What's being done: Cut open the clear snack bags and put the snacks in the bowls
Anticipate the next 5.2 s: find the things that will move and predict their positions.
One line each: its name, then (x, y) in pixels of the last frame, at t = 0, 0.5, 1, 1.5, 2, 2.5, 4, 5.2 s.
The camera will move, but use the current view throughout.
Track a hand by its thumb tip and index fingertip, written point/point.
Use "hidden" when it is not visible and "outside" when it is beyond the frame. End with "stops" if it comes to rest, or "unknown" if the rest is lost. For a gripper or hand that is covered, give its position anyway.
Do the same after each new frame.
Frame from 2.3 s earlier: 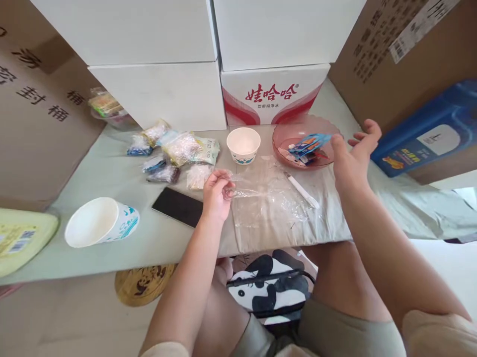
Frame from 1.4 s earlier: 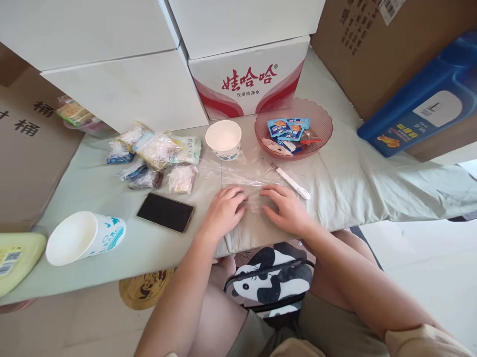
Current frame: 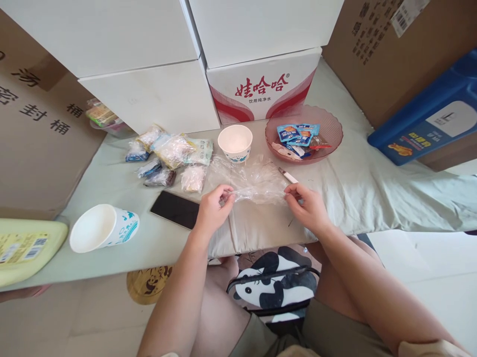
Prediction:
clear plastic wrap: (256, 184) (257, 184) (260, 188) (260, 190) (257, 196) (256, 199) (252, 195) (261, 213)
left hand: (233, 195)/(233, 193) (233, 196)/(227, 184) (227, 190)/(214, 178) (231, 190)/(220, 182) (226, 188)/(223, 189) (223, 191)/(223, 194) (224, 185)/(216, 178) (227, 199)/(234, 182)
right hand: (288, 196)/(286, 196) (288, 191)/(290, 187) (299, 185)/(303, 178) (299, 180)/(298, 184) (289, 190)/(290, 179) (290, 198)/(286, 183) (285, 204)/(274, 199) (281, 215)/(268, 212)

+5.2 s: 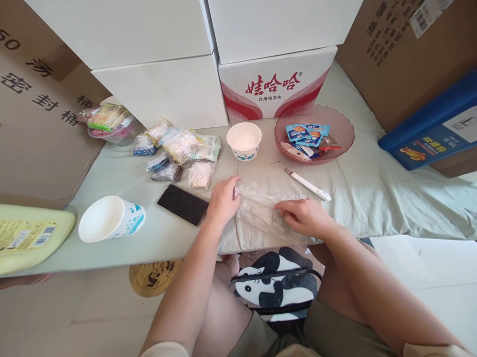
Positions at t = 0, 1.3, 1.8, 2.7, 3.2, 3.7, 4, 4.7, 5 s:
clear plastic wrap: (267, 211) (281, 200) (279, 197) (276, 200) (276, 207) (274, 212) (274, 204) (279, 201) (280, 205)
left hand: (234, 196)/(241, 180) (272, 186)/(266, 183) (271, 188)/(267, 188) (252, 168)/(260, 193) (258, 172)/(261, 195) (272, 189)/(265, 193) (272, 194)/(264, 187) (274, 200)/(275, 190) (272, 196)/(271, 192)
right hand: (288, 214)/(274, 211) (287, 192)/(288, 179) (286, 194)/(284, 191) (292, 199)/(286, 190) (296, 187)/(291, 209) (283, 201)/(281, 192) (282, 200)/(282, 191) (286, 195)/(285, 189) (283, 197)/(287, 202)

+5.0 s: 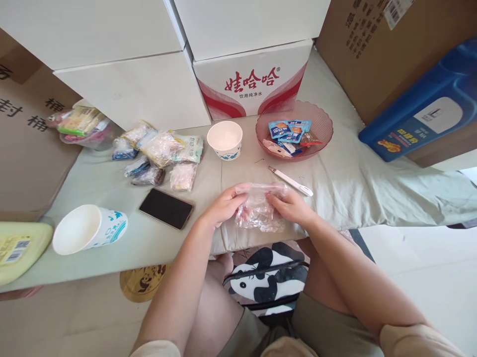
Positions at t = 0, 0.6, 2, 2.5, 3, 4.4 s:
clear plastic wrap: (260, 206) (261, 190) (226, 145) stops
clear plastic wrap: (183, 177) (183, 177) (183, 177) (185, 179) (262, 195) (250, 194)
orange snack packet: (183, 177) (183, 177) (183, 177) (185, 179) (261, 194) (249, 192)
left hand: (253, 197)/(254, 193) (247, 193)/(243, 181) (232, 147)/(234, 147) (192, 178)/(180, 170) (255, 205)/(265, 183) (238, 198)/(245, 183)
right hand: (264, 197)/(269, 202) (274, 193)/(279, 180) (251, 194)/(247, 200) (253, 205)/(249, 210) (272, 199)/(268, 184) (264, 202)/(254, 194)

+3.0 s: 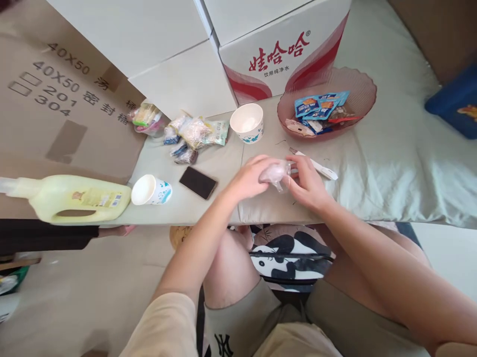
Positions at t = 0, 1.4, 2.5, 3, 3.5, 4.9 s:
white utility knife: (316, 166) (316, 166) (304, 160) (288, 187) (283, 172) (275, 167)
clear plastic wrap: (275, 174) (264, 173) (252, 161) (252, 161) (255, 159) (258, 158)
orange snack packet: (274, 173) (263, 171) (252, 159) (252, 159) (254, 156) (257, 157)
left hand: (266, 183)/(278, 162) (253, 176)/(260, 162) (254, 162)/(240, 142) (253, 163)/(244, 147) (254, 163)/(246, 144) (258, 167)/(250, 147)
right hand: (283, 178)/(281, 163) (275, 180)/(265, 172) (304, 165)/(303, 155) (296, 184)/(284, 178) (281, 177)/(275, 174) (278, 173)/(270, 167)

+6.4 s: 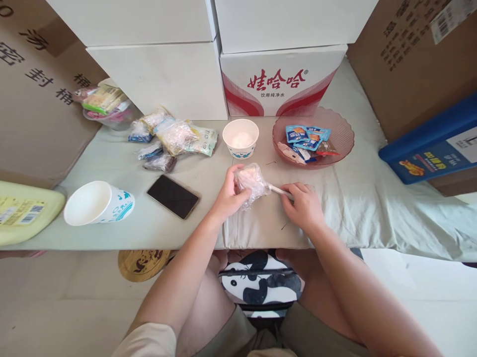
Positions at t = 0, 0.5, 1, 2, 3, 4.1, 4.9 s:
clear plastic wrap: (251, 182) (262, 188) (269, 193) (262, 191) (260, 198) (256, 201) (260, 202)
orange snack packet: (250, 180) (262, 187) (274, 189) (262, 191) (264, 190) (265, 191) (263, 195)
left hand: (251, 190)/(243, 167) (258, 186)/(256, 174) (251, 185)/(252, 185) (242, 182)/(242, 175) (239, 181)/(236, 178) (247, 188)/(247, 188) (254, 196)/(249, 192)
right hand: (285, 194)/(279, 190) (272, 201)/(272, 182) (290, 189)/(289, 178) (286, 193)/(284, 185) (300, 189)/(295, 192) (287, 195)/(284, 200) (275, 205)/(270, 205)

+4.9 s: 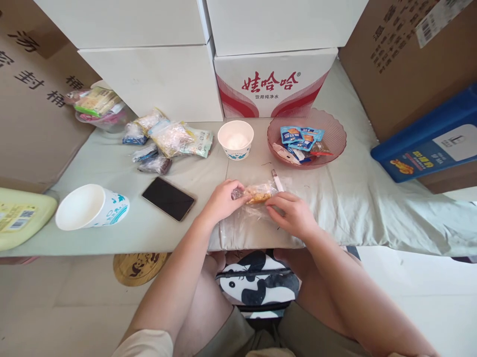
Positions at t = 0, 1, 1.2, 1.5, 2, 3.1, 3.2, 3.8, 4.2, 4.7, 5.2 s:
clear plastic wrap: (256, 203) (252, 197) (250, 196) (234, 225) (246, 209) (267, 208) (274, 230) (238, 212) (245, 203) (253, 222) (241, 208)
orange snack packet: (259, 195) (295, 183) (296, 131) (275, 141) stops
left hand: (249, 197)/(245, 193) (229, 176)/(228, 180) (231, 176)/(229, 180) (233, 187)/(231, 195) (218, 172)/(224, 173) (225, 196)/(218, 200) (221, 193)/(214, 199) (194, 178)/(224, 179) (235, 200)/(241, 196) (237, 206)/(232, 205) (235, 201)/(236, 198)
right hand: (271, 206)/(265, 206) (293, 181)/(297, 172) (304, 141)/(315, 128) (274, 210)/(269, 169) (278, 190)/(284, 199) (318, 220)/(321, 223) (320, 233)/(317, 233) (236, 218)/(244, 217) (252, 207)/(259, 192) (277, 205)/(276, 199) unknown

